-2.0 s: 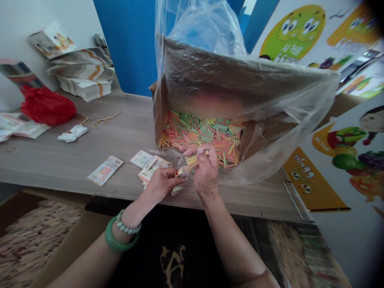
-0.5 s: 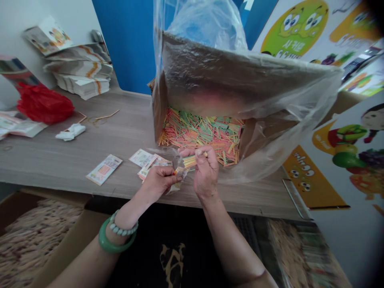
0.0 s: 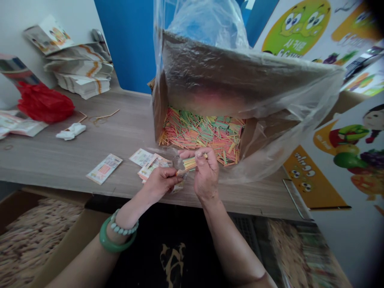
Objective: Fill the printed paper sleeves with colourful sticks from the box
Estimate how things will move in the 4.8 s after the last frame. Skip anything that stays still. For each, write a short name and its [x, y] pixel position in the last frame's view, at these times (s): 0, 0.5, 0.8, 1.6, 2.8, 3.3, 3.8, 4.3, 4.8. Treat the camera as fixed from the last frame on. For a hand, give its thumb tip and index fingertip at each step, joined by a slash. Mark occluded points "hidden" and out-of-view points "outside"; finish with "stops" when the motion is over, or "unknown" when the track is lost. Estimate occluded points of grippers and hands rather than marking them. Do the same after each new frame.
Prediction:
printed paper sleeve: [178, 180] [177, 180] [178, 175] [157, 176] [104, 158] [111, 165] stops
printed paper sleeve: [141, 158] [141, 158] [141, 158] [141, 158] [134, 156] [128, 144] [176, 166] [190, 167] [186, 165]
bunch of yellow sticks: [191, 162] [188, 165] [182, 167] [158, 178] hidden hidden hidden hidden hidden
left hand: [185, 179]/[173, 187] [183, 179]/[172, 184] [186, 172]/[175, 181] [159, 164]/[161, 164] [128, 159]/[126, 174] [126, 157]/[126, 163] [184, 161]/[181, 159] [200, 162]/[196, 163] [189, 163]/[189, 155]
right hand: [200, 152]/[197, 156] [195, 156]/[193, 159] [185, 158]/[182, 164] [170, 173]/[171, 180] [142, 163]/[144, 156] [138, 147]/[135, 149] [218, 159]/[214, 155] [206, 158]/[204, 156] [194, 172]/[193, 175]

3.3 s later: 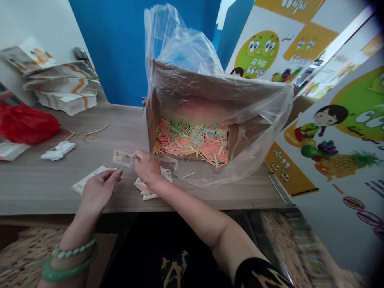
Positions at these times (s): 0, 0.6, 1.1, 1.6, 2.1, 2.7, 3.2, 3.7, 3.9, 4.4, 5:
printed paper sleeve: [124, 158] [174, 174] [188, 173] [184, 172] [187, 183] [189, 188] [189, 190] [187, 187] [187, 188] [205, 173] [193, 179]
bunch of orange and pink sticks: hidden hidden hidden hidden hidden hidden hidden [219, 147] [206, 156] [203, 162] [199, 166]
left hand: [124, 171]/[123, 177] [181, 168]/[178, 167] [196, 168]/[192, 169] [185, 170]/[185, 162] [193, 181]/[190, 181] [193, 185]/[191, 185] [194, 187]/[193, 186] [192, 183]/[188, 184] [192, 183]/[189, 183] [203, 173]/[205, 176] [196, 175]/[193, 177]
right hand: [134, 160]/[131, 163] [210, 163]/[206, 160] [200, 164]/[198, 162] [191, 178]/[190, 181] [213, 164]/[215, 161] [211, 156]/[209, 155] [210, 152]/[207, 150] [215, 145]/[214, 147] [204, 153]/[201, 155] [195, 166]/[194, 163] [196, 167]/[193, 165]

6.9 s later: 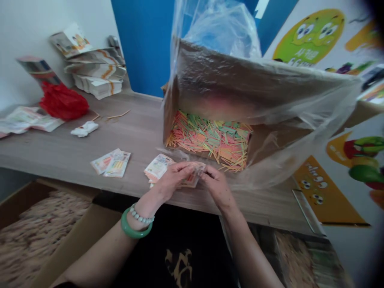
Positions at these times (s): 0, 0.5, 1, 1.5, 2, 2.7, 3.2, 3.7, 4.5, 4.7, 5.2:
printed paper sleeve: [191, 175] [132, 163] [120, 163] stops
printed paper sleeve: hidden [166, 169] [163, 168] [182, 180] [192, 182] [191, 198] [187, 194] [190, 198] [197, 179] [192, 185] [196, 181]
left hand: [199, 168]/[202, 169] [134, 154]/[136, 158] [121, 150]/[122, 147] [190, 171]/[182, 173] [197, 174]/[191, 174] [198, 186]/[196, 186] [194, 190]/[193, 182] [197, 189]/[191, 184] [200, 180]/[195, 183] [195, 177]/[193, 182] [199, 180]/[186, 186]
right hand: [198, 172]/[196, 175] [180, 171]/[181, 172] [176, 172]/[175, 175] [189, 175]/[187, 162] [228, 153]/[226, 151] [230, 153]/[227, 151] [216, 164]/[215, 163] [218, 166]/[217, 165] [218, 166]/[217, 165] [219, 165]/[218, 166] [216, 154]/[213, 158]

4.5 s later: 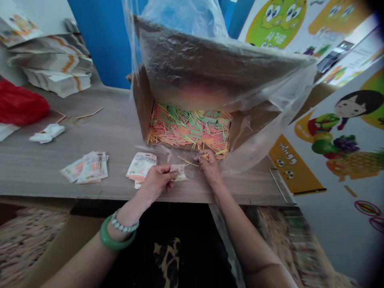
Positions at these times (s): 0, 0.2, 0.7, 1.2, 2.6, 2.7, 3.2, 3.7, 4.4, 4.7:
printed paper sleeve: [177, 173] [172, 179] [176, 175] [172, 179] [170, 178] [171, 179] [174, 180] [174, 178] [193, 161] [193, 165]
bunch of orange and yellow sticks: [205, 156] [204, 156] [189, 153] [183, 156] [194, 160] [194, 160] [180, 157] [179, 159] [204, 144] [208, 147]
left hand: [181, 173]/[177, 177] [176, 171]/[174, 176] [179, 173]/[167, 180] [173, 174]/[169, 180] [171, 174]/[164, 181] [171, 174]/[165, 182] [172, 177]/[167, 183] [176, 175]/[170, 181] [195, 152]/[196, 156] [198, 153]/[194, 157]
right hand: [199, 157]/[199, 155] [200, 155]/[200, 157] [189, 145]/[188, 149] [181, 149]/[181, 153] [188, 158]/[188, 161] [190, 156]/[190, 158] [175, 154]/[176, 157] [174, 157]/[174, 162] [197, 144]/[194, 145] [207, 141]/[201, 143]

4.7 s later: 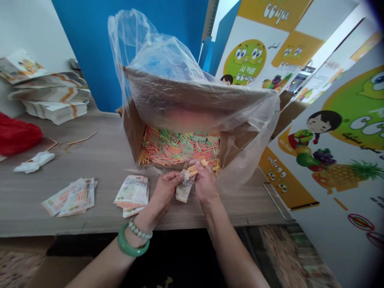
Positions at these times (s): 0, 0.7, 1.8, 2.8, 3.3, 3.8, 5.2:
printed paper sleeve: [184, 187] [178, 186] [184, 168] [172, 183] [92, 204] [91, 200] [77, 195]
bunch of orange and yellow sticks: [196, 168] [191, 170] [192, 154] [171, 181] hidden hidden hidden
left hand: [187, 175]/[185, 178] [181, 177]/[181, 175] [193, 163]/[188, 161] [172, 186]/[172, 173] [91, 192]/[93, 200] unknown
right hand: [195, 163]/[190, 165] [188, 166]/[184, 169] [192, 156]/[191, 150] [177, 183]/[177, 185] [146, 202]/[146, 204] [113, 211]/[110, 212] [127, 200]/[126, 198]

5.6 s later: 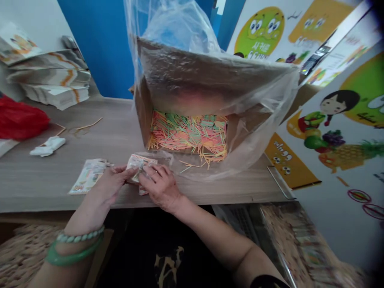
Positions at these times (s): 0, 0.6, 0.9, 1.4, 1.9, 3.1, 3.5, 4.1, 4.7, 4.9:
printed paper sleeve: [140, 166] [161, 171] [164, 173] [178, 186] [172, 175] [173, 178] [173, 180] [171, 177] [172, 183] [171, 185]
printed paper sleeve: hidden [139, 168] [127, 176] stops
bunch of pink and yellow sticks: hidden hidden hidden hidden [200, 150] [193, 157] [186, 157] [188, 165] [178, 162] [179, 163]
right hand: [143, 184]/[137, 176] [168, 167]/[165, 171] [183, 164]/[177, 163] [220, 154]/[216, 152] [200, 150]/[198, 152] [193, 149]/[193, 152] [186, 148]/[185, 152] [188, 163]/[187, 163] [178, 154]/[179, 158] [182, 156]/[182, 158]

